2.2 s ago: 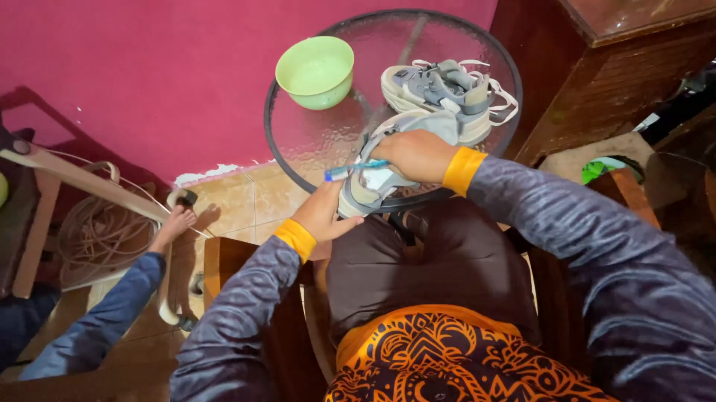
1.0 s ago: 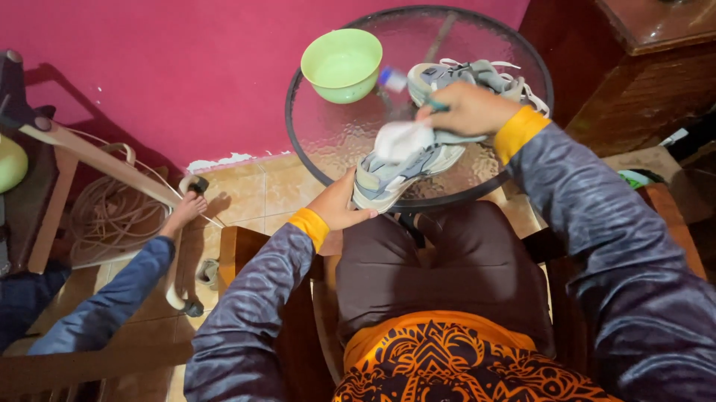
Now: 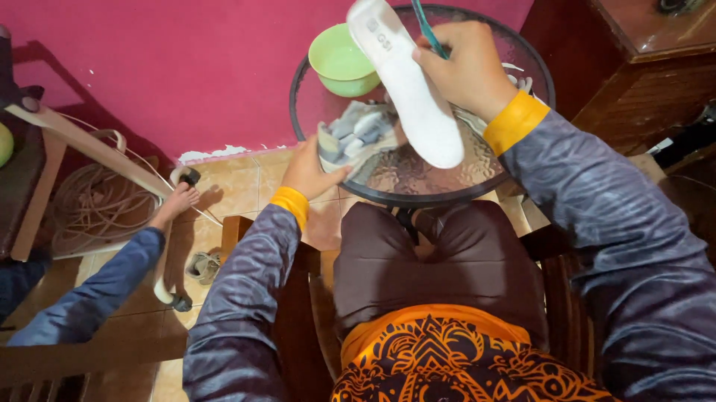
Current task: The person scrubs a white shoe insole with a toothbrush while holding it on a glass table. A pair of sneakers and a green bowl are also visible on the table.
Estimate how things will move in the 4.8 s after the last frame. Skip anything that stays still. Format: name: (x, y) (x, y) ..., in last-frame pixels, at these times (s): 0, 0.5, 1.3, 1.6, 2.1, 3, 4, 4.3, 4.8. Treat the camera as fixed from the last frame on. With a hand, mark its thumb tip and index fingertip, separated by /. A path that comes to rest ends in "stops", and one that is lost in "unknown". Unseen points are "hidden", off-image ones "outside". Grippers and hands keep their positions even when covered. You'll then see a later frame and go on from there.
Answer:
blue toothbrush: (424, 25) (389, 101) (365, 47) (361, 44) (413, 29) (434, 172) (411, 171) (416, 171) (434, 149)
white shoe insole: (407, 85) (377, 153) (368, 176) (369, 174) (377, 186) (394, 185) (400, 175) stops
left hand: (350, 168)/(330, 132) (377, 176)/(345, 136) (365, 177)/(366, 160) (365, 173)/(366, 155) (372, 184)/(377, 174) (395, 183)/(393, 171) (396, 221)/(402, 191) (392, 194)/(401, 188) (391, 200)/(406, 184)
right hand: (416, 50)/(418, 57) (389, 128)/(392, 136) (382, 33)/(383, 39) (371, 32)/(373, 34) (422, 41)/(421, 47) (463, 192)/(447, 185) (450, 188)/(437, 182) (456, 190)/(432, 177) (462, 169)/(445, 154)

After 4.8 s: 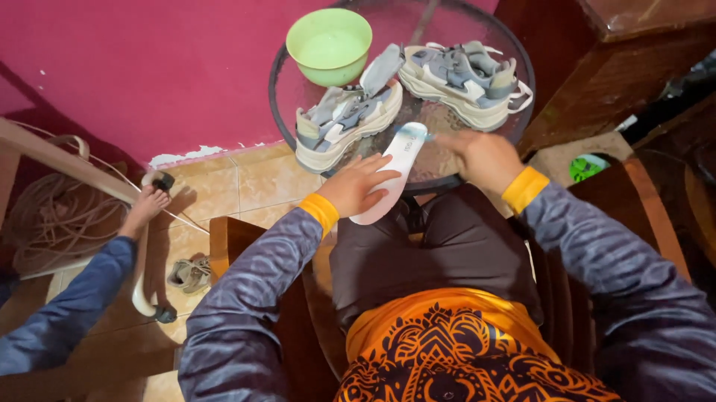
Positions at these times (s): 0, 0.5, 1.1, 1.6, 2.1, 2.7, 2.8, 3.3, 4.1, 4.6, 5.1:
blue toothbrush: (425, 137) (442, 124) (431, 138) (435, 136) (428, 131) (410, 159) (423, 142) (413, 161) (409, 173) (433, 158) (437, 151)
left hand: (386, 192)/(400, 175) (386, 192)/(400, 174) (389, 190)/(402, 172) (389, 191)/(405, 173) (390, 192)/(405, 174) (390, 192)/(400, 174) (390, 192)/(394, 174) (386, 198)/(390, 177) (388, 196)/(397, 177) (388, 197)/(382, 176) (386, 196)/(381, 175)
right hand: (455, 156)/(437, 142) (471, 148)/(452, 129) (467, 162)/(449, 146) (470, 162)/(446, 143) (462, 152)/(438, 133) (447, 173)/(428, 162) (456, 159)/(438, 148) (451, 178)/(440, 167) (438, 183)/(433, 177) (456, 166)/(470, 172) (463, 164)/(468, 163)

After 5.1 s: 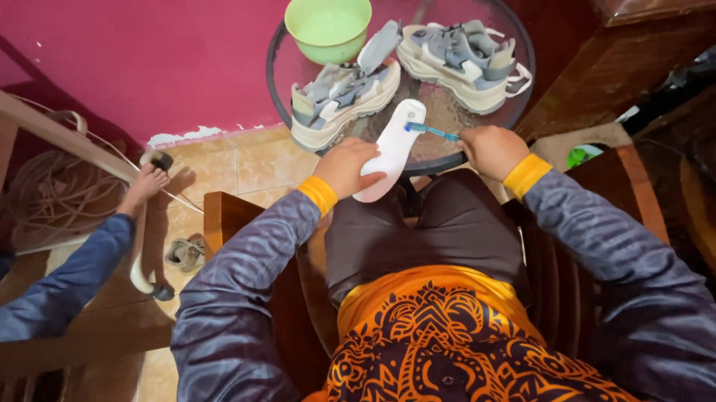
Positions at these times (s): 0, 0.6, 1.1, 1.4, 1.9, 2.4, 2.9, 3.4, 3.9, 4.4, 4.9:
blue toothbrush: (435, 132) (435, 136) (439, 127) (444, 121) (415, 140) (406, 149) (434, 129) (434, 121) (422, 139) (405, 158) (398, 159)
right hand: (461, 145)/(465, 145) (465, 158)/(469, 153) (465, 142)/(470, 139) (469, 138)/(473, 134) (448, 153)/(459, 149) (431, 161)/(436, 158) (464, 152)/(467, 146) (461, 141)/(467, 141) (452, 149)/(461, 152) (434, 167)/(443, 167) (428, 171)/(432, 169)

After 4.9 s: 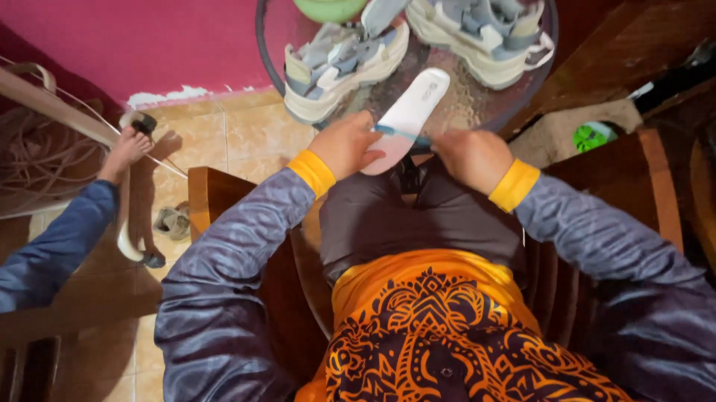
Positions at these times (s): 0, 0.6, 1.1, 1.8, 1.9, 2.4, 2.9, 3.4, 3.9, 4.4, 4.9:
blue toothbrush: (404, 135) (432, 135) (440, 139) (442, 122) (460, 106) (441, 128) (453, 116) (440, 122) (441, 123) (433, 128) (433, 126)
left hand: (381, 156)/(378, 138) (389, 162)/(391, 136) (390, 170)/(397, 142) (384, 162)/(397, 140) (383, 166)/(396, 144) (386, 164)/(398, 143) (386, 165)/(400, 142) (387, 163)/(400, 139) (387, 165)/(393, 137) (392, 165)/(394, 137) (393, 166)/(392, 140)
right hand: (436, 150)/(441, 147) (465, 145)/(468, 140) (469, 151)/(474, 148) (472, 138)/(483, 136) (486, 130)/(492, 121) (473, 142)/(480, 140) (483, 138)/(483, 134) (470, 140)/(472, 140) (470, 141)/(473, 139) (462, 144)/(471, 143) (459, 145)/(468, 144)

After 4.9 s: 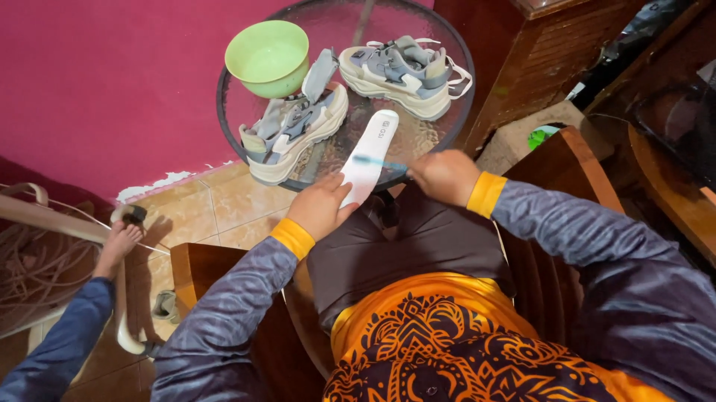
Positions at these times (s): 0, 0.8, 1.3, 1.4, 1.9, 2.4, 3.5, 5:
blue toothbrush: (384, 164) (383, 152) (371, 178) (382, 155) (369, 180) (386, 150) (376, 171) (395, 151)
right hand: (410, 175)/(419, 173) (406, 161)/(415, 163) (400, 186)/(402, 186) (403, 164)/(417, 167) (393, 190)/(398, 190) (407, 163)/(418, 164) (404, 177)/(411, 178) (423, 164)/(432, 166)

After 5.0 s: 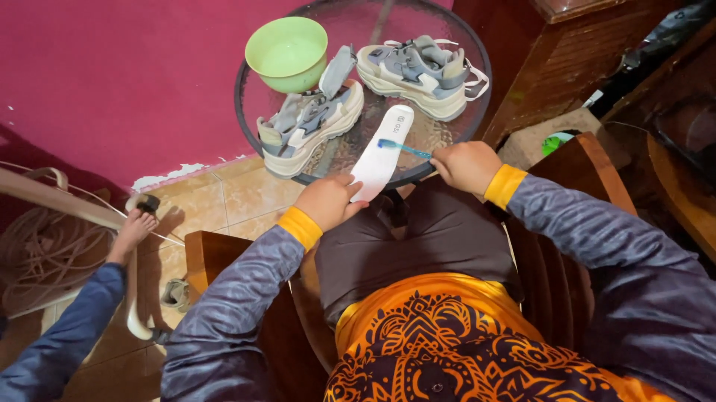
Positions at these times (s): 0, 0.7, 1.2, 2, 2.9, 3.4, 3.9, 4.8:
blue toothbrush: (408, 150) (410, 152) (393, 184) (407, 158) (394, 186) (404, 155) (390, 184) (361, 154)
white shoe insole: (379, 154) (380, 154) (379, 153) (379, 152) (380, 144) (379, 141) (378, 138) (364, 134)
left hand: (365, 205)/(363, 185) (357, 197)/(362, 186) (358, 203)/(361, 184) (363, 203)/(360, 185) (364, 196)/(359, 176) (364, 191)/(359, 180) (363, 187)/(356, 183) (354, 208)/(336, 179)
right hand: (436, 163)/(445, 166) (438, 164)/(442, 166) (424, 194)/(428, 194) (431, 177)/(445, 178) (426, 196)/(435, 196) (430, 172)/(439, 171) (423, 194)/(427, 191) (392, 170)/(374, 156)

